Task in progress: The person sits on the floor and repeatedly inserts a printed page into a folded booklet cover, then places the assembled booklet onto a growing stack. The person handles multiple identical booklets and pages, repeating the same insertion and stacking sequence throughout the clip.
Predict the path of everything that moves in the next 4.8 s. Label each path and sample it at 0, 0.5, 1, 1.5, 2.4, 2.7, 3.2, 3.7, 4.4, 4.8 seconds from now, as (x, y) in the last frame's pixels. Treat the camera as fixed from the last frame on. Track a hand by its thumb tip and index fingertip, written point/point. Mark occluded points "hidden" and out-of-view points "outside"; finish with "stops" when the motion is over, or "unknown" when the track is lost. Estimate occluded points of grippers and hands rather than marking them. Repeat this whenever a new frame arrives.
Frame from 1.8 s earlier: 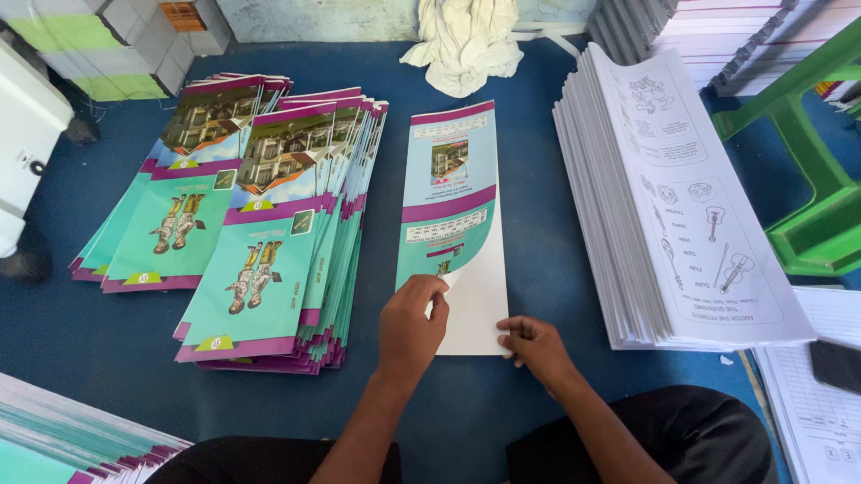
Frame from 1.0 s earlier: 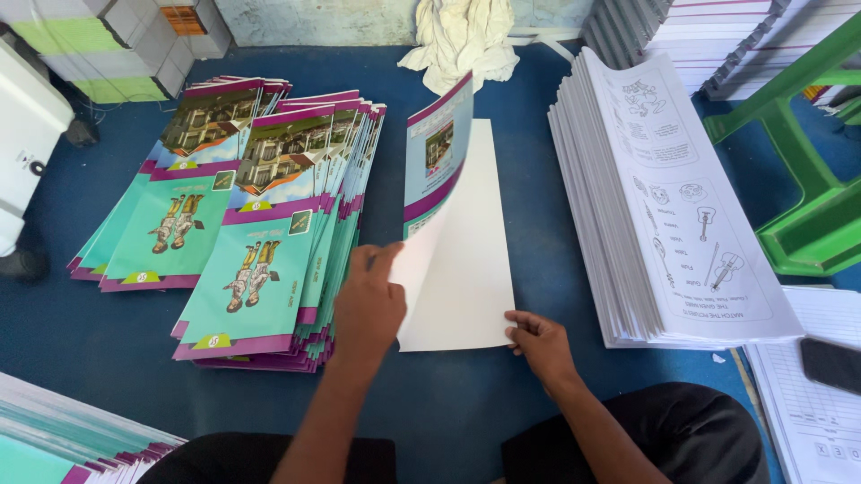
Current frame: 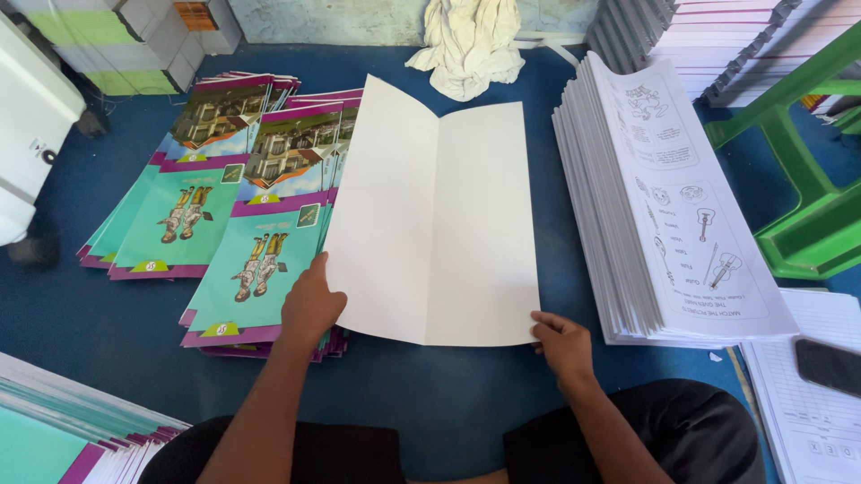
teal and purple booklet cover: (433, 226) (436, 226) (437, 229) (437, 229) (438, 229) (437, 230) (437, 230) (433, 229) (437, 236) (415, 251)
folded printed pages: (677, 188) (677, 188) (677, 188) (677, 192) (660, 199) (654, 197) (654, 195) (648, 189) (570, 175) (486, 223)
left hand: (338, 296)/(321, 251) (349, 282)/(332, 247) (354, 281)/(337, 247) (355, 279)/(340, 246) (358, 278)/(343, 245) (357, 277)/(345, 245) (359, 278)/(347, 246) (359, 277)/(349, 244) (384, 275)/(385, 249) (404, 276)/(408, 265)
right hand: (534, 327)/(535, 314) (533, 321)/(537, 302) (624, 243)/(645, 217) (633, 242)/(638, 228) (651, 239)/(723, 251) (647, 239)/(698, 258) (680, 248)/(689, 237) (692, 227)/(693, 246) (606, 222)/(603, 209) (518, 257)/(515, 246)

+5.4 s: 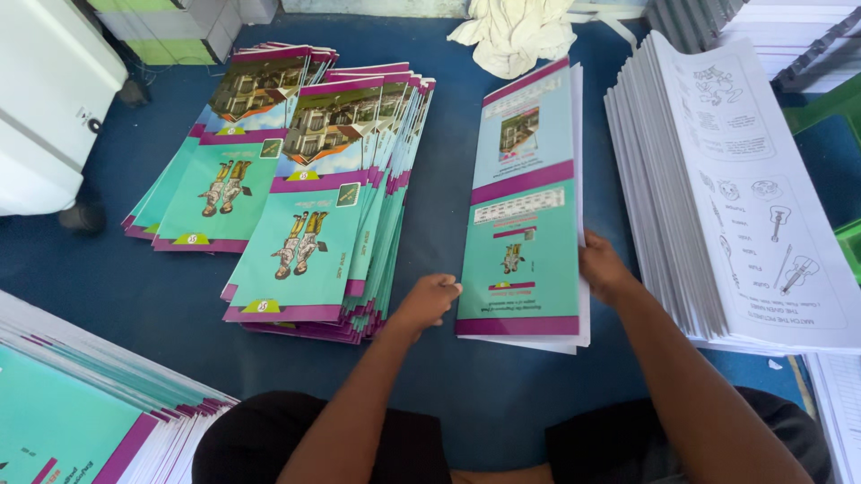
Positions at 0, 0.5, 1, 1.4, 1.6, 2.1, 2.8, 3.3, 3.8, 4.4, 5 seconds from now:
teal and purple booklet cover: (522, 199) (524, 201) (529, 197) (530, 196) (530, 196) (530, 196) (519, 199) (512, 208) (525, 215) (508, 203) (540, 141)
folded printed pages: (538, 208) (535, 208) (537, 204) (537, 203) (536, 203) (536, 203) (523, 207) (515, 216) (528, 220) hidden hidden
left hand: (462, 288)/(461, 288) (461, 276)/(458, 258) (460, 272)/(464, 253) (462, 270)/(468, 251) (463, 269)/(466, 252) (462, 270)/(467, 251) (464, 272)/(462, 263) (461, 276)/(464, 267) (474, 285)/(472, 283) (459, 194)/(459, 186) (490, 140)/(489, 121)
right hand: (561, 245)/(557, 230) (558, 242)/(554, 229) (562, 234)/(559, 225) (569, 228)/(561, 229) (570, 227)/(562, 229) (571, 225)/(565, 227) (558, 239)/(552, 239) (585, 225)/(559, 240) (559, 239)/(555, 230) (557, 243)/(551, 225) (575, 173)/(585, 145)

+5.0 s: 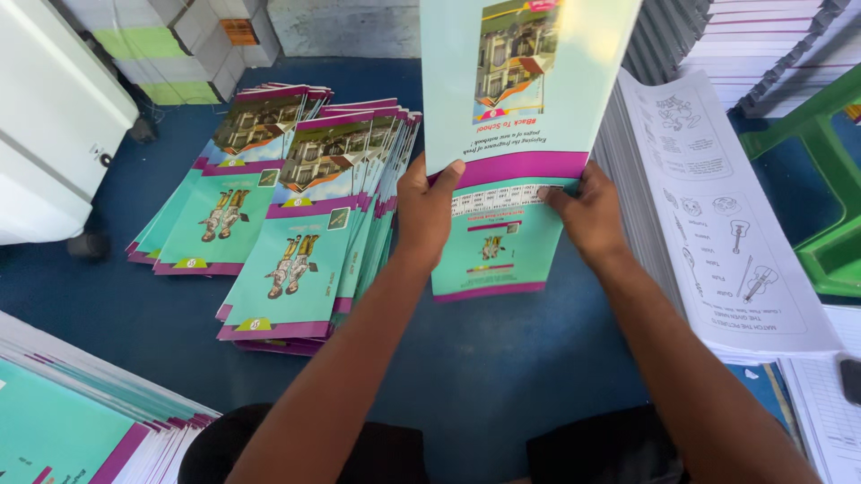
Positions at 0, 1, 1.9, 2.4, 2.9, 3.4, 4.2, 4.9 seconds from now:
teal and purple booklet cover: (509, 164) (504, 174) (498, 174) (425, 123) (283, 108) (63, 168) outside outside
left hand: (461, 163)/(461, 146) (466, 191)/(467, 180) (461, 190)/(462, 183) (381, 137)/(381, 125) (207, 122)/(205, 106) outside outside outside
right hand: (543, 192)/(551, 167) (537, 200)/(546, 171) (537, 205)/(542, 179) (504, 244)/(497, 227) (408, 243)/(398, 219) (223, 275)/(204, 237) (11, 442)/(25, 409) (29, 443)/(39, 411)

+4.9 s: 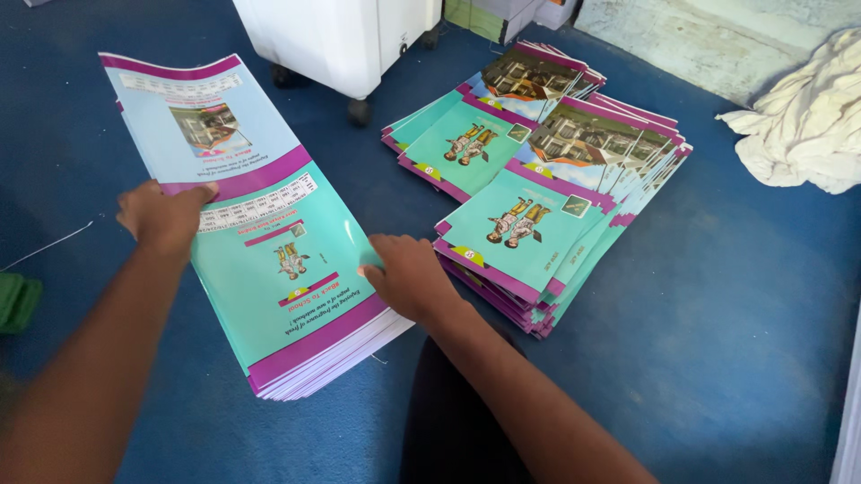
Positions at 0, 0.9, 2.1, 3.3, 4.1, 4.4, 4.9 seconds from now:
teal and purple booklet cover: (239, 191) (244, 189) (285, 225) stops
teal and purple booklet cover: (554, 188) (554, 188) (554, 188) (553, 192) (688, 188) (808, 193) (699, 291)
left hand: (215, 192)/(185, 193) (208, 195)/(188, 193) (520, 158)/(516, 134) (589, 307)/(572, 255) (701, 255)/(705, 229) (740, 271)/(743, 255) (667, 323)/(672, 322)
right hand: (364, 270)/(373, 250) (360, 273)/(376, 241) (612, 270)/(616, 259) (715, 411)/(718, 396) (713, 415)/(727, 399) (733, 411)/(730, 396) (751, 416)/(760, 406)

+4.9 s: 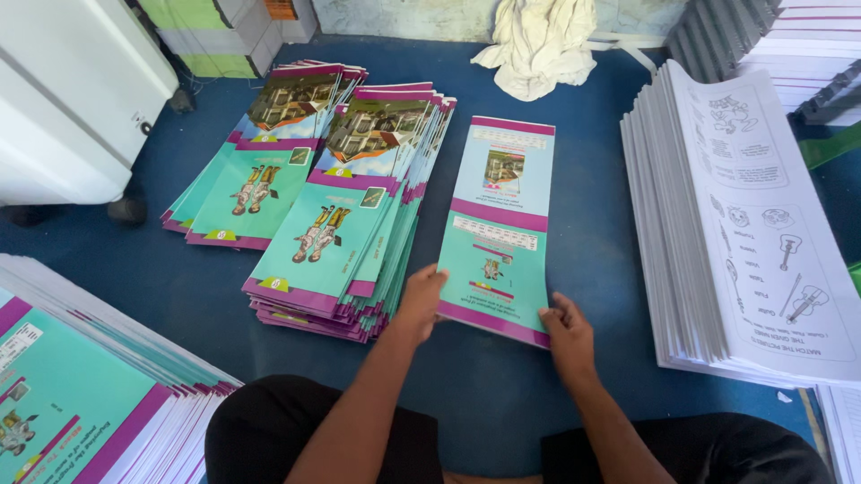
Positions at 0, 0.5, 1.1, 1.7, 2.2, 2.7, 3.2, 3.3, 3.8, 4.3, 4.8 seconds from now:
left hand: (448, 271)/(458, 266) (487, 308)/(463, 272) (520, 319)/(523, 310) (522, 312)/(514, 310) (495, 281)/(491, 271) (435, 270)/(413, 223) (408, 279)/(393, 255) (397, 285)/(383, 261) (401, 289)/(383, 256) (421, 279)/(413, 253) (429, 276)/(423, 250)
right hand: (544, 310)/(554, 296) (560, 303)/(561, 292) (575, 290)/(554, 290) (566, 289)/(550, 296) (558, 304)/(553, 297) (571, 308)/(568, 300) (580, 318)/(591, 302) (582, 320)/(595, 304) (587, 323)/(601, 309) (577, 296)/(595, 277) (692, 244)/(725, 216)

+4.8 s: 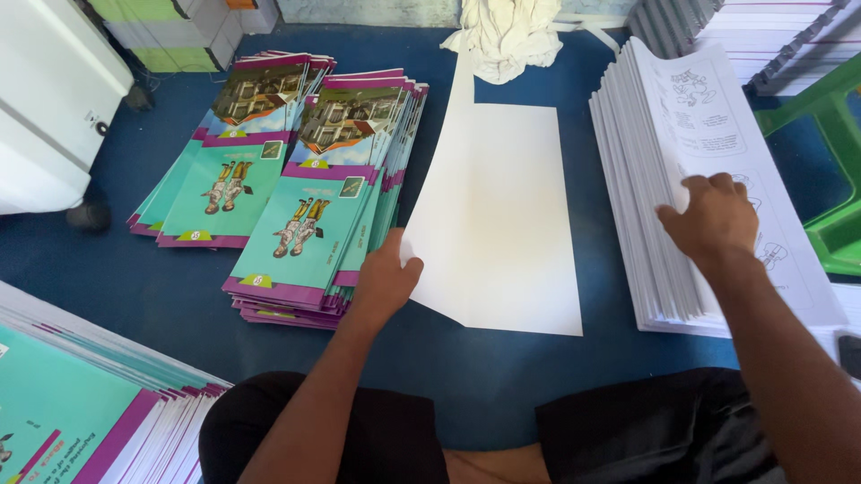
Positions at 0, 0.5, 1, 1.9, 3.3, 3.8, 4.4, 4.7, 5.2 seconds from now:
teal and purple booklet cover: (487, 215) (486, 216) (488, 215) (488, 216) (485, 218) (462, 225) (466, 202) (468, 197) (503, 190)
folded printed pages: (721, 186) (722, 185) (707, 185) (688, 194) (648, 162) (537, 200) (514, 205) stops
left hand: (416, 258)/(408, 234) (417, 259)/(409, 235) (417, 258)/(411, 232) (421, 259)/(411, 231) (423, 260)/(421, 230) (429, 258)/(428, 236) (444, 255)/(447, 254) (453, 257)/(455, 247) (462, 258)/(467, 265)
right hand: (662, 211)/(691, 182) (667, 210)/(679, 204) (672, 204)/(687, 201) (692, 231)/(732, 249) (692, 205)/(691, 201) (572, 227)/(569, 217) (544, 230)/(539, 221) (542, 233)/(538, 226) (545, 241)/(542, 229)

